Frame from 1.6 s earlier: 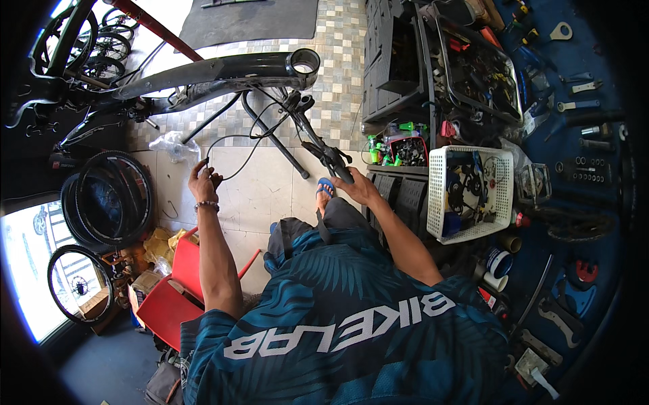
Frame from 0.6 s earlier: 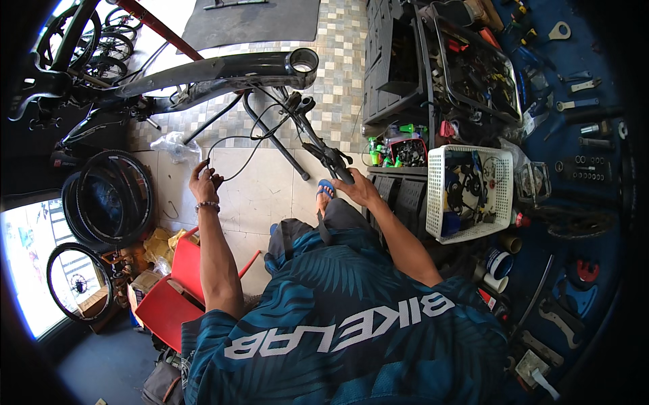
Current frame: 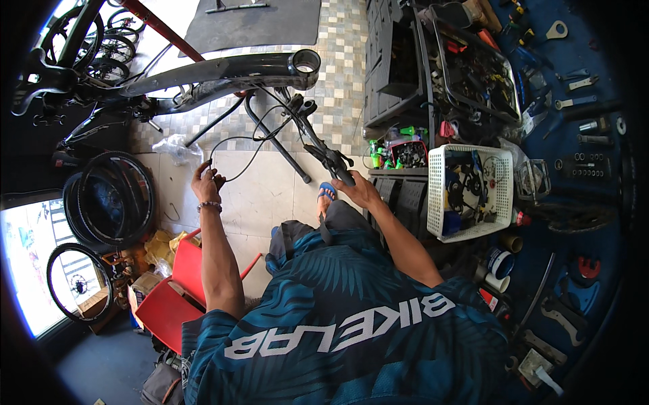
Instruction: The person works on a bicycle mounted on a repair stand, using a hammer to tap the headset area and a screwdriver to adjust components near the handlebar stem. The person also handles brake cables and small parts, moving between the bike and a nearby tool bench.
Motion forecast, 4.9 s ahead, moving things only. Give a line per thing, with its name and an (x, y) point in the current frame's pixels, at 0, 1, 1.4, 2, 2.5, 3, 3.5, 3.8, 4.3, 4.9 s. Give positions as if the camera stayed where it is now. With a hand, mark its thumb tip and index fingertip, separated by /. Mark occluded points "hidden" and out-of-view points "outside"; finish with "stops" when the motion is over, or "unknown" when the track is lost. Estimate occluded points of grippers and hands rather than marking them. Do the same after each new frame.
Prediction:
dark grey brake caliper with hose: hidden hidden hidden hidden (290, 100) (290, 100) (290, 100) (290, 96) (292, 112) (287, 135)
left hand: (209, 169)/(208, 161) (208, 168)/(206, 161) (208, 169)/(207, 161) (206, 161)/(205, 153) (235, 196)/(238, 190) (272, 273)/(270, 265) (307, 186)/(296, 166) (282, 111)/(282, 99) (300, 118)/(291, 109) (282, 152)/(286, 139)
right hand: (332, 183)/(349, 175) (331, 182)/(349, 173) (332, 181)/(349, 172) (331, 183)/(353, 167) (365, 233)/(377, 219) (385, 268)/(389, 263) (341, 250)/(343, 243) (335, 198)/(336, 189) (322, 117)/(318, 98) (295, 146)/(295, 125)

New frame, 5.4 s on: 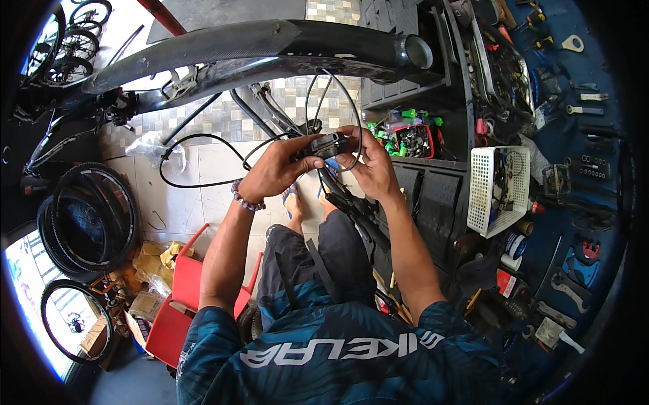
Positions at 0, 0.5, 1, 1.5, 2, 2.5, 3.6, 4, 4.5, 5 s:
dark grey brake caliper with hose: (331, 145) (326, 154) (330, 192) (327, 192) (336, 192) (334, 193) (328, 192) stops
left hand: (324, 165)/(319, 139) (320, 177)/(316, 150) (308, 193)/(323, 182) (314, 196)/(309, 175) (326, 191)/(330, 180) (325, 199)/(324, 179) (321, 196)/(321, 179) stops
right hand: (335, 158)/(339, 131) (334, 165)/(336, 136) (331, 198)/(341, 176) (325, 209)/(341, 194) (333, 208)/(347, 197) (332, 209)/(345, 198) unknown

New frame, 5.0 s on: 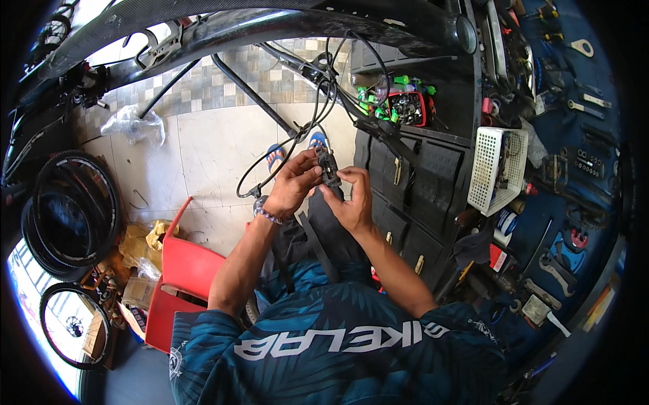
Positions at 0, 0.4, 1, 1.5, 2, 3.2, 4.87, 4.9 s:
dark grey brake caliper with hose: (328, 168) (329, 167) (330, 159) (332, 161) (341, 152) (340, 149) (338, 155) (337, 155)
left hand: (318, 169)/(322, 153) (320, 168)/(323, 152) (319, 160)/(321, 145) (323, 162)/(319, 147) (325, 146)/(329, 139) (325, 144)/(330, 138) (322, 151)/(327, 142) (321, 151)/(326, 141)
right hand: (324, 187)/(341, 175) (327, 186)/(343, 173) (335, 182)/(344, 170) (335, 182)/(349, 171) (356, 154)/(355, 146) (359, 157)/(340, 156) (356, 163)/(336, 161) (356, 163)/(334, 161)

